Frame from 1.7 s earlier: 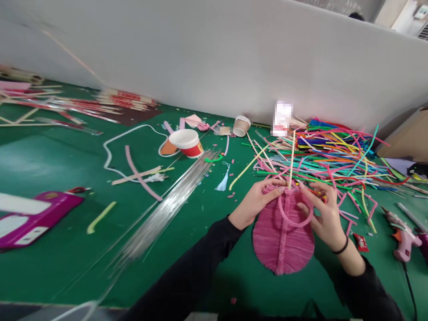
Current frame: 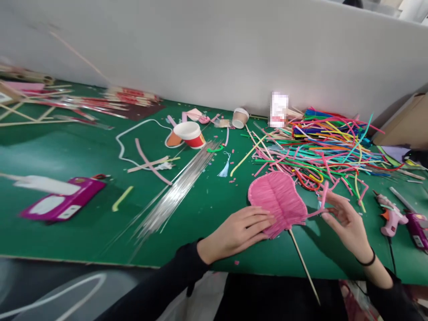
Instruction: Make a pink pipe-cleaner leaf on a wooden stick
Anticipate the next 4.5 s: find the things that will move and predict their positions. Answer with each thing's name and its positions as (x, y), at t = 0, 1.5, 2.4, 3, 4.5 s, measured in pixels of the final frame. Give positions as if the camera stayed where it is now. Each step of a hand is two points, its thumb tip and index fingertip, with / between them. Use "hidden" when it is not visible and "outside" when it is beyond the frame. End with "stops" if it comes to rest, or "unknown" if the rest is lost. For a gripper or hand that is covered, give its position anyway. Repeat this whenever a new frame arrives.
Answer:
pink pipe-cleaner leaf on a wooden stick: (279, 203) (275, 195) (274, 194) (274, 194) (272, 191)
left hand: (268, 237)/(276, 223) (278, 219)/(283, 212) (285, 209)/(283, 200) (277, 200)/(277, 196) (277, 201)/(276, 195)
right hand: (325, 213)/(325, 195) (293, 206)/(293, 208) (291, 207)/(286, 207) (287, 201)/(287, 203) (286, 201)/(287, 204)

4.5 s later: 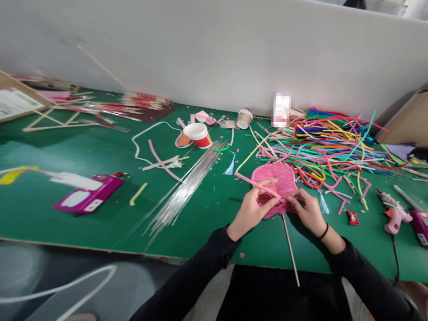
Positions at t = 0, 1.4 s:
pink pipe-cleaner leaf on a wooden stick: (275, 188) (286, 199)
left hand: (279, 198)/(278, 191) (298, 193)/(307, 148)
right hand: (288, 198)/(289, 200) (314, 174)/(313, 175)

